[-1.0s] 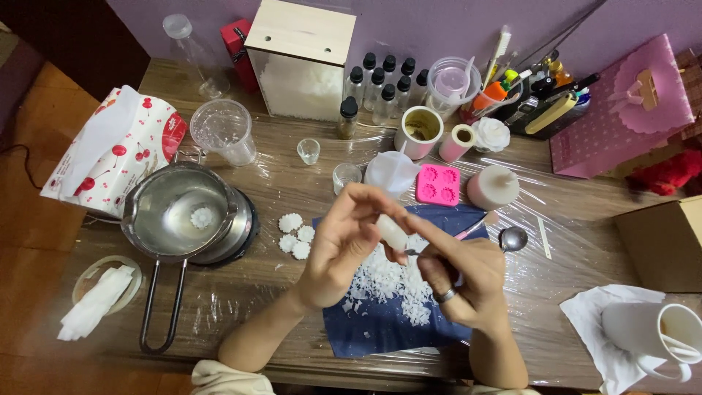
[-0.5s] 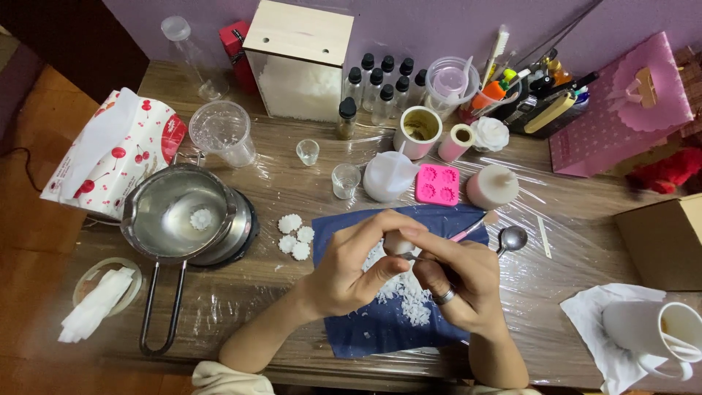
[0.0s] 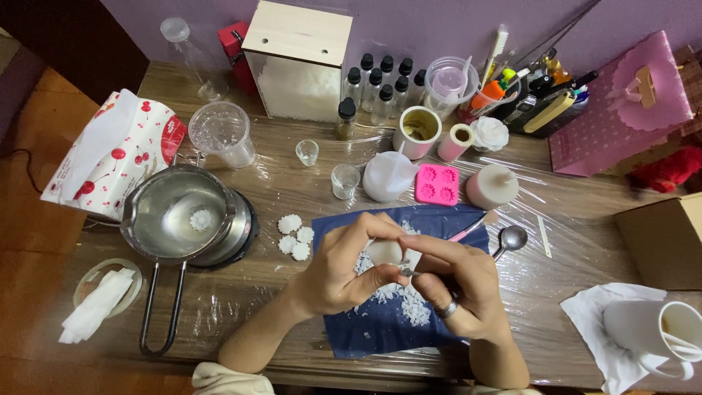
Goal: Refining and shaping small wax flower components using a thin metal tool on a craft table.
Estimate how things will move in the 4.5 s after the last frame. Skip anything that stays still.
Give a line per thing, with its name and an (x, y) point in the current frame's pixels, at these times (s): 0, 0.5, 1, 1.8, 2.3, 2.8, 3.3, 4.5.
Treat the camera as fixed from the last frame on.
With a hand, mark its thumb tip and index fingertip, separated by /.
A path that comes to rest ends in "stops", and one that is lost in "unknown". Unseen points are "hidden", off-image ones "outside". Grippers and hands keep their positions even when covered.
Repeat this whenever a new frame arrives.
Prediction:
small white wax piece with wick: (385, 252) (366, 231) (388, 247) (391, 250) (394, 252) (384, 231) (387, 250) (384, 234)
thin metal carving tool: (415, 273) (409, 266) (409, 267) (422, 273) (439, 261) (420, 263) (402, 264) hidden
left hand: (399, 277)/(400, 239) (366, 245)/(388, 236) (372, 238)/(385, 215) (407, 279)/(403, 231) (418, 287)/(405, 242) (415, 264)/(387, 225) (422, 285)/(393, 241) (416, 272)/(386, 227)
right hand: (420, 277)/(407, 243) (417, 272)/(418, 241) (417, 273)/(426, 213) (406, 275)/(401, 225) (424, 255)/(424, 210) (421, 261)/(408, 263) (426, 266)/(410, 276) (437, 279)/(408, 273)

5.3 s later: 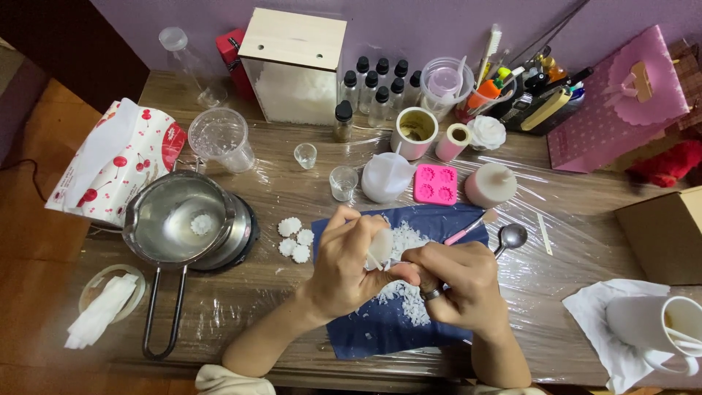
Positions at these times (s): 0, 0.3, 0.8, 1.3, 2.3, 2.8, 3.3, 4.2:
small white wax piece with wick: (380, 248) (379, 251) (378, 264) (371, 240) (386, 250) (378, 248) (381, 253) (383, 260)
thin metal carving tool: (395, 264) (397, 264) (398, 266) (424, 258) (400, 271) (398, 269) (396, 274) (403, 278)
left hand: (417, 285)/(385, 237) (417, 286)/(385, 241) (418, 283)/(382, 261) (411, 261)/(379, 245) (418, 288)/(400, 241) (417, 288)/(388, 240) (417, 290)/(390, 246) (418, 306)/(386, 249)
right hand: (435, 279)/(407, 273) (436, 276)/(409, 274) (418, 265)/(409, 275) (441, 255)/(418, 258) (426, 271)/(405, 270) (420, 268)/(406, 272) (436, 270)/(408, 275) (438, 267)/(414, 277)

